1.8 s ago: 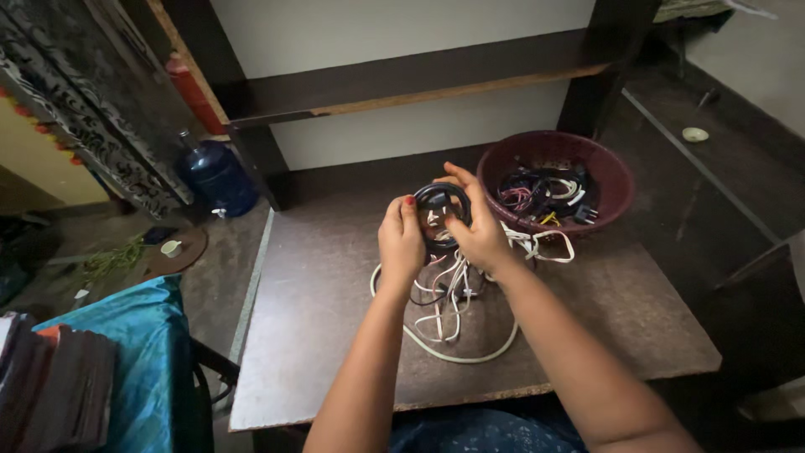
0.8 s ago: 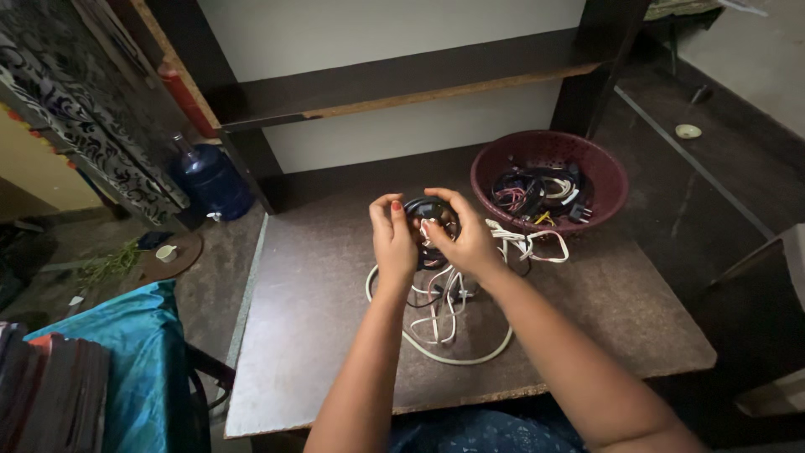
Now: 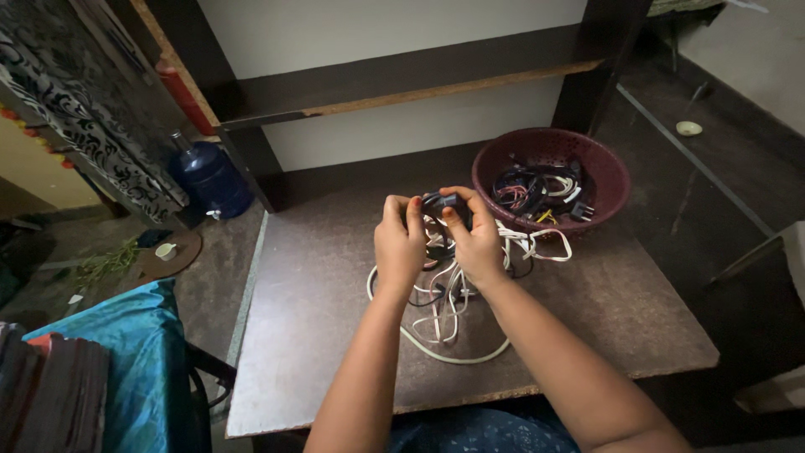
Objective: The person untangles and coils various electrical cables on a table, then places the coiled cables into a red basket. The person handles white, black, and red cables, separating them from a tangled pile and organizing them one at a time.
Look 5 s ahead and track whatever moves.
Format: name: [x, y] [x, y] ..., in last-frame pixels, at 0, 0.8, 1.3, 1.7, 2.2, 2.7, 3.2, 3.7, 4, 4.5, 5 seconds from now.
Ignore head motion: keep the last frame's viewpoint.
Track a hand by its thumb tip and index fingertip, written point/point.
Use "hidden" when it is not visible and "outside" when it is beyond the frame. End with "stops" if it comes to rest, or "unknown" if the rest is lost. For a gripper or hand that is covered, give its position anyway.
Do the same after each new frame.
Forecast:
coiled black cable: [440, 218] [441, 224] [448, 225] [443, 232] [461, 212] [556, 204] [561, 204] [550, 208] hidden hidden hidden
thick white power cable: [452, 360] [452, 360] [452, 360] [452, 360] [452, 360] [452, 360] [452, 360] [452, 360] [458, 363] [437, 226] [442, 173]
tangle of thin white, red and black cables: [449, 279] [449, 279] [449, 279] [449, 279] [449, 279] [449, 279] [449, 279] [449, 279] [427, 267] [435, 286] [407, 262]
left hand: [416, 198]/[414, 206] [433, 205]/[423, 205] [431, 208]/[427, 185] [407, 211]/[426, 238] [415, 203]/[430, 206] [382, 204]/[397, 207] [382, 205]/[396, 208] [397, 209]/[410, 213] [419, 229]/[406, 215] [442, 273]/[437, 249] [388, 247]/[396, 224]
right hand: [443, 209]/[443, 196] [456, 200]/[461, 194] [475, 187]/[465, 189] [477, 192]/[458, 197] [491, 168]/[477, 175] [574, 169]/[561, 181] [568, 183]/[586, 183] [481, 261]/[491, 225] [457, 254]/[451, 225] [504, 133]/[492, 123] [584, 75]/[591, 77]

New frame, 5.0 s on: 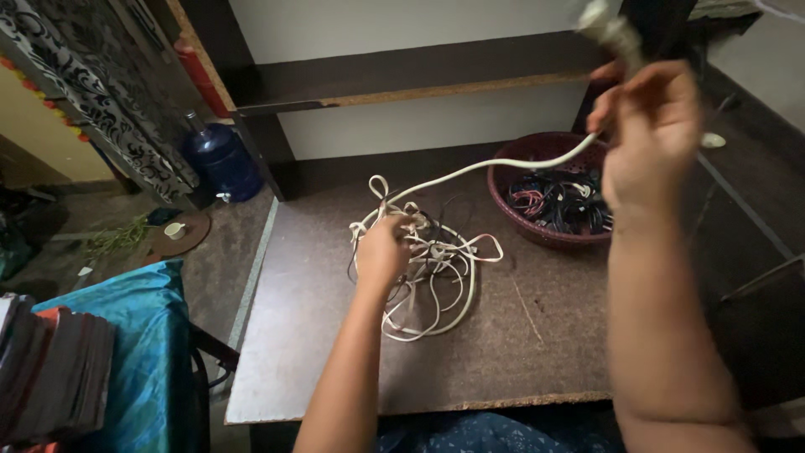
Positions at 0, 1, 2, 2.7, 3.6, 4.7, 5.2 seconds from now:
thick white power cable: [472, 170] [439, 203] [440, 226] [439, 232] [436, 228] [436, 241] [442, 253]
tangle of thin white, red and black cables: [421, 258] [436, 276] stops
left hand: [402, 242]/[411, 219] [341, 183]/[375, 194] [441, 223]/[440, 199] [450, 228]/[440, 210] [448, 231]/[440, 211] [437, 201]/[418, 203] [449, 227]/[421, 240]
right hand: [621, 78]/[628, 80] [465, 212]/[457, 223] [467, 209]/[462, 189] [458, 214]/[458, 209] [456, 210]/[457, 207] [445, 243]/[435, 226] [449, 240]/[447, 231]

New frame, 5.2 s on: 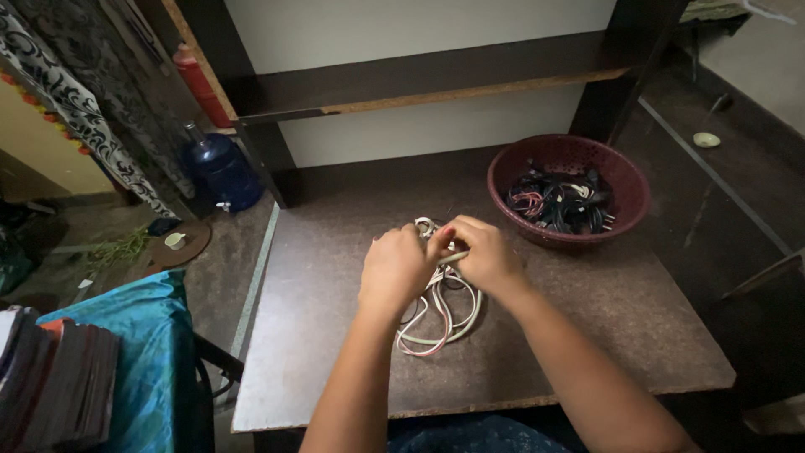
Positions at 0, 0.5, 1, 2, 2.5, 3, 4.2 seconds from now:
thick white power cable: [443, 258] [431, 258] [421, 249] [420, 250] [416, 238] [423, 233] [365, 195]
left hand: [449, 232]/[421, 245] [424, 237]/[441, 213] [382, 207]/[424, 255] [386, 201]/[414, 244] [365, 193]/[382, 236] [383, 200]/[388, 236] [300, 171]/[324, 213]
right hand: [449, 245]/[447, 235] [452, 251]/[440, 209] [436, 232]/[419, 218] [426, 226]/[424, 219] [429, 213]/[422, 209] [431, 206]/[428, 207] [465, 243]/[464, 238]

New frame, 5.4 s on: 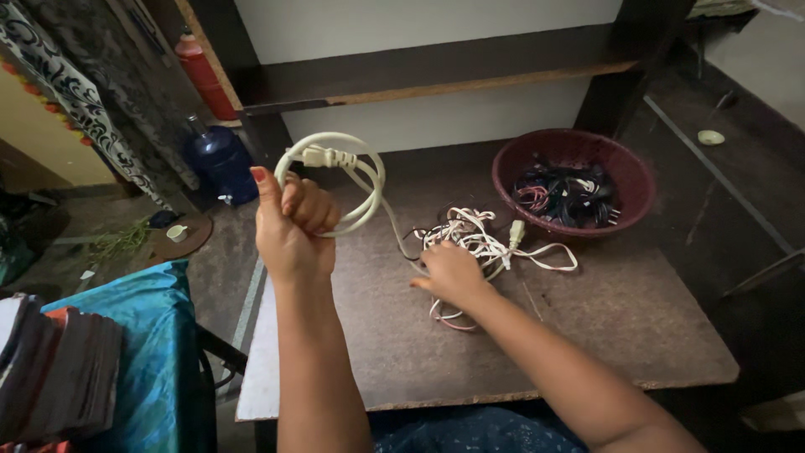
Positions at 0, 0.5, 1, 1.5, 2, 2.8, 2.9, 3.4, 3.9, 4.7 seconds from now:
thick white power cable: [335, 185] [345, 189] [369, 179] [362, 173] [354, 191] [441, 227] [443, 232] [423, 216] [427, 224] [448, 242]
tangle of thin white, red and black cables: [469, 255] [465, 266] [448, 226] [438, 242] stops
left hand: [246, 174]/[288, 212] [245, 178]/[289, 222] [286, 177]/[313, 222] [278, 183]/[311, 220] [304, 179]/[332, 179] [426, 217]/[448, 243] [409, 200]/[442, 241] [364, 183]/[388, 216] [367, 185]/[394, 220] [411, 194]/[440, 222]
right hand: [410, 284]/[426, 264] [410, 233]/[417, 230] [481, 64]/[474, 68] unknown

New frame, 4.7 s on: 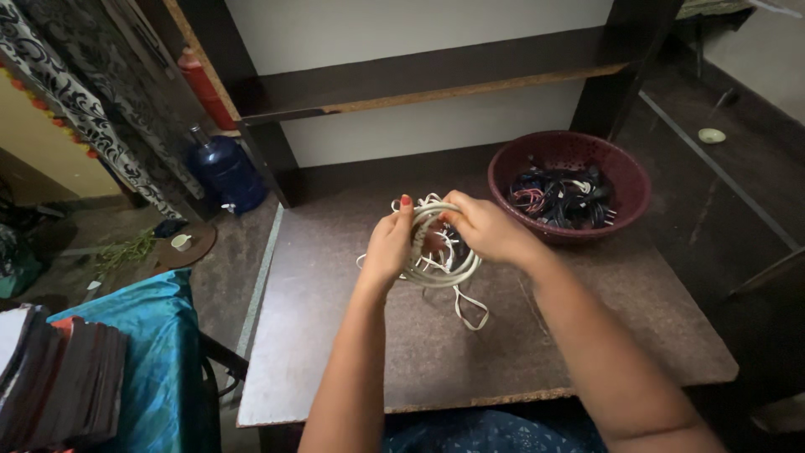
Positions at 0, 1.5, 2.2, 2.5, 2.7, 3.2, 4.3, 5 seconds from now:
thick white power cable: [441, 244] [446, 226] [543, 193] [543, 199] [551, 199] [547, 203] stops
left hand: [404, 197]/[434, 225] [385, 203]/[415, 206] [356, 248]/[353, 248] [357, 248]/[358, 250] stops
right hand: [448, 210]/[445, 211] [475, 201]/[468, 190] [564, 170]/[566, 170] [565, 178]/[570, 180] [583, 163]/[575, 173] [536, 198]/[547, 174] [521, 218]/[535, 172] [530, 196]/[537, 171]

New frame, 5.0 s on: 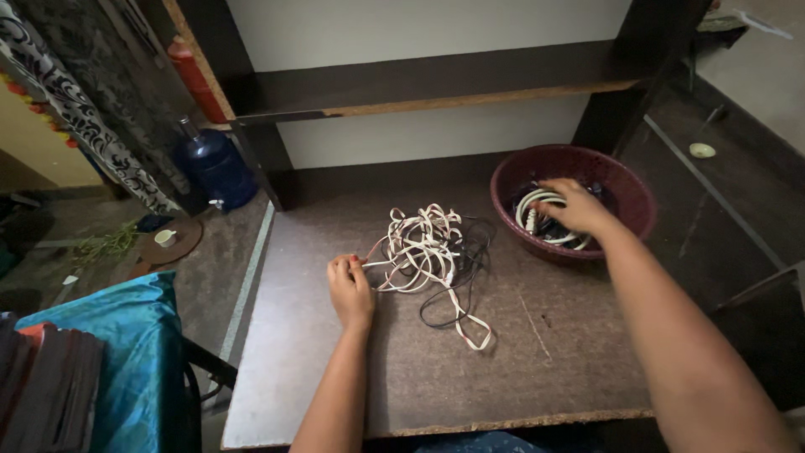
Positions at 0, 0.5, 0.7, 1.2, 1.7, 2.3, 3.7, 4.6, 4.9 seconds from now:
thick white power cable: [548, 216] [549, 217] [547, 217] [545, 220] [566, 195] [585, 176] [462, 248] [467, 240] [464, 237]
left hand: [354, 257]/[361, 262] [354, 257]/[361, 261] [353, 257]/[361, 262] [353, 257]/[360, 262] [352, 257]/[359, 262] [352, 256]/[360, 261] [425, 204]/[449, 230] [439, 208]/[451, 223] [433, 211]/[443, 227]
right hand: [535, 209]/[542, 183] [560, 177]/[562, 173] [535, 218]/[552, 183] [543, 217]/[541, 189] [575, 180]/[577, 170] [596, 148]/[606, 137] [485, 208]/[474, 200] [487, 246]/[475, 227] [485, 245]/[480, 213]

